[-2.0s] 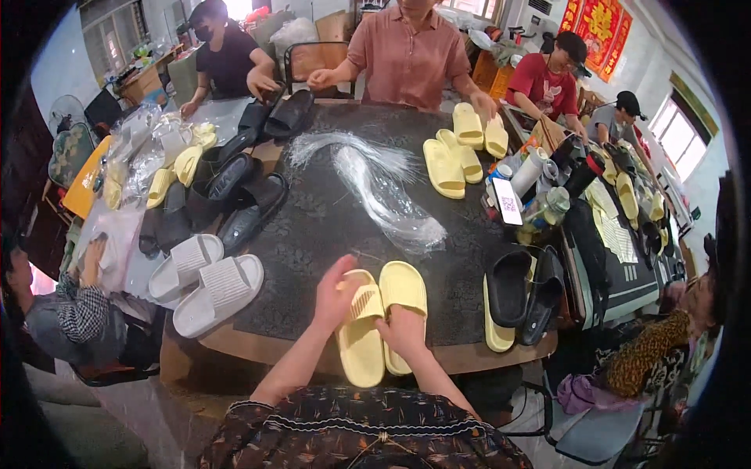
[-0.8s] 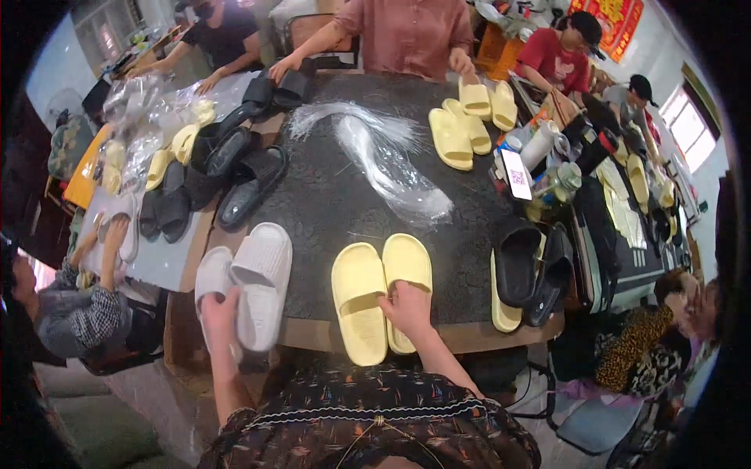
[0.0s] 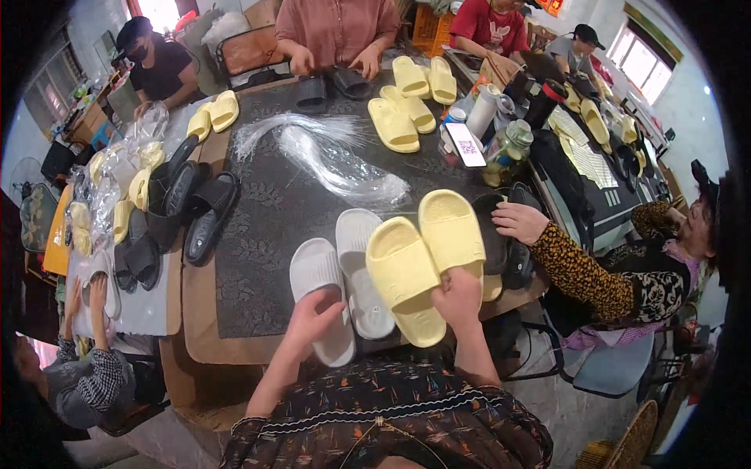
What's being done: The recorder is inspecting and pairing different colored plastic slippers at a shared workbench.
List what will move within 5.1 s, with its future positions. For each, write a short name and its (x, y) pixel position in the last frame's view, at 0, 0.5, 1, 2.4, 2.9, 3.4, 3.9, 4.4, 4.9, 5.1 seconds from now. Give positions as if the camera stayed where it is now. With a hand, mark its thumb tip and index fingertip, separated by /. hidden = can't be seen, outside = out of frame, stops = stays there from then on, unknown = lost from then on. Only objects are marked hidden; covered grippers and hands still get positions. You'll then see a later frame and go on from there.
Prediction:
pair of yellow slippers: (428, 264) (411, 270) (497, 233) (490, 240) stops
pair of white ribbed slippers: (344, 285) (346, 287) (349, 286) (350, 300) stops
left hand: (339, 305)/(333, 295) (325, 304)/(319, 269) (336, 289)/(327, 256) (337, 289)/(323, 256) (343, 236)/(337, 215) (328, 226)/(331, 225) (334, 229)/(337, 230) (341, 236)/(342, 235) stops
right hand: (438, 287)/(445, 283) (423, 280)/(429, 276) (499, 229)/(509, 232) (348, 240)/(355, 229) (349, 226)/(348, 219) (351, 236)/(353, 233) stops

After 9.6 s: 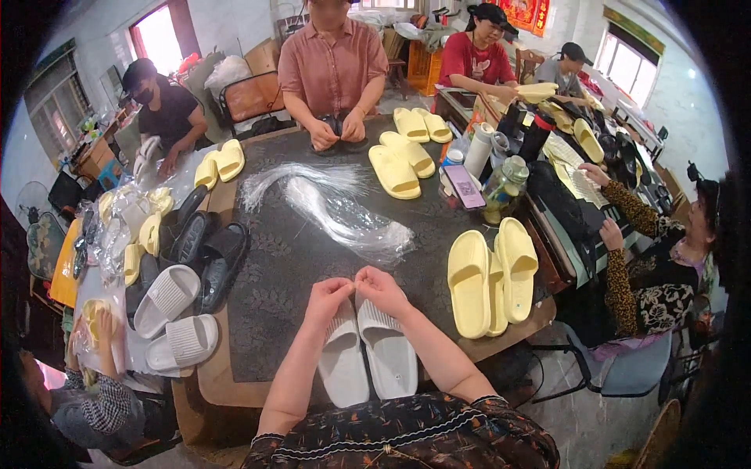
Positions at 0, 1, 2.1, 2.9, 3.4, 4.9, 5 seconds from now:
pair of white ribbed slippers: (175, 321) (175, 321) (175, 321) (175, 321) (175, 321) (214, 333) (235, 349)
left hand: (351, 287)/(354, 288) (351, 283)/(350, 284) (348, 279)/(349, 282) (344, 281)/(344, 282) (341, 280)/(341, 283) (195, 332)/(193, 328) (216, 345)/(216, 342)
right hand: (356, 284)/(357, 284) (359, 282)/(361, 282) (360, 278)/(361, 277) (354, 283)/(356, 281) (357, 278)/(359, 273) (360, 342)/(378, 340) (367, 342)/(385, 343)

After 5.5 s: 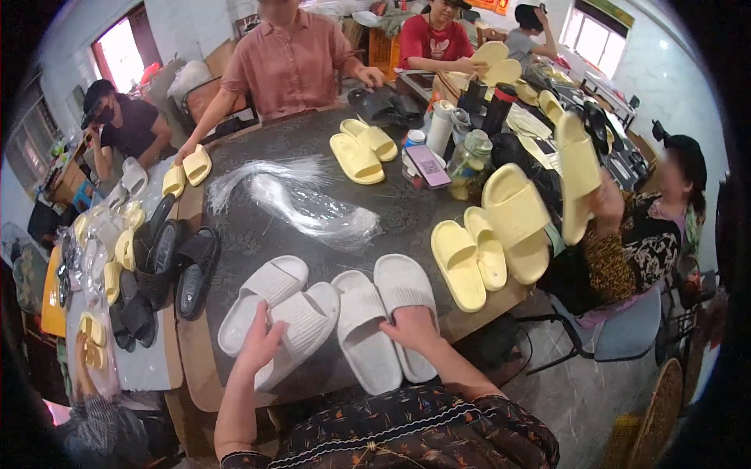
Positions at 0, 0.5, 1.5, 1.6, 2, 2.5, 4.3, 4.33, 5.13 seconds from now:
pair of white ribbed slippers: (387, 322) (480, 257) (488, 252) stops
pair of white ribbed slippers: (279, 320) (286, 318) (339, 334) (344, 333) stops
left hand: (277, 322)/(272, 306) (259, 329)/(238, 298) (304, 370)/(284, 337) (299, 354)/(285, 321) (328, 279)/(321, 262) (330, 268)/(330, 263) (324, 266)/(322, 264) stops
right hand: (382, 325)/(399, 323) (483, 249)/(495, 253) (362, 316)/(369, 296) (358, 298)/(367, 280) (333, 287)/(336, 284) (336, 284)/(337, 279) (334, 261)/(335, 261) stops

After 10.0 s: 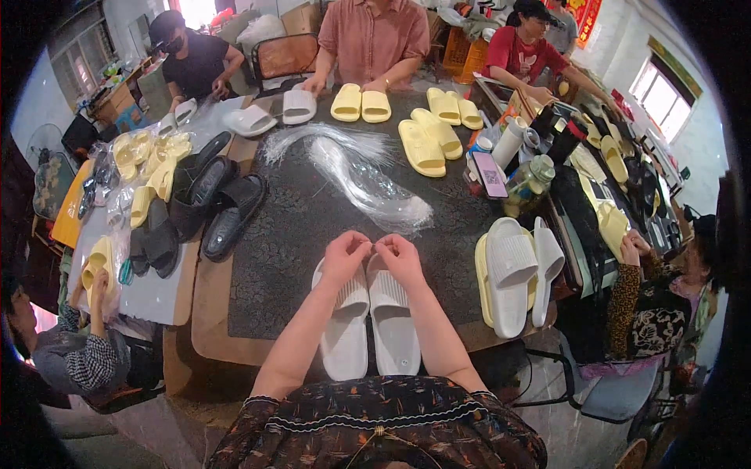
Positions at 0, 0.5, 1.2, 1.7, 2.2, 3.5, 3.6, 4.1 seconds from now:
pair of white ribbed slippers: (368, 318) (368, 318) (370, 316) (374, 309) (374, 309) (482, 283) (490, 277) (531, 255)
black slipper: (233, 217) (233, 217) (233, 217) (233, 217) (249, 227) (349, 312) (351, 311) (343, 315)
left hand: (370, 246)/(368, 244) (369, 245)/(368, 243) (360, 232)/(359, 233) (303, 219)/(284, 203) (266, 219)/(261, 216) (356, 323)/(361, 313) (357, 326)/(363, 314) (243, 277)/(244, 262)

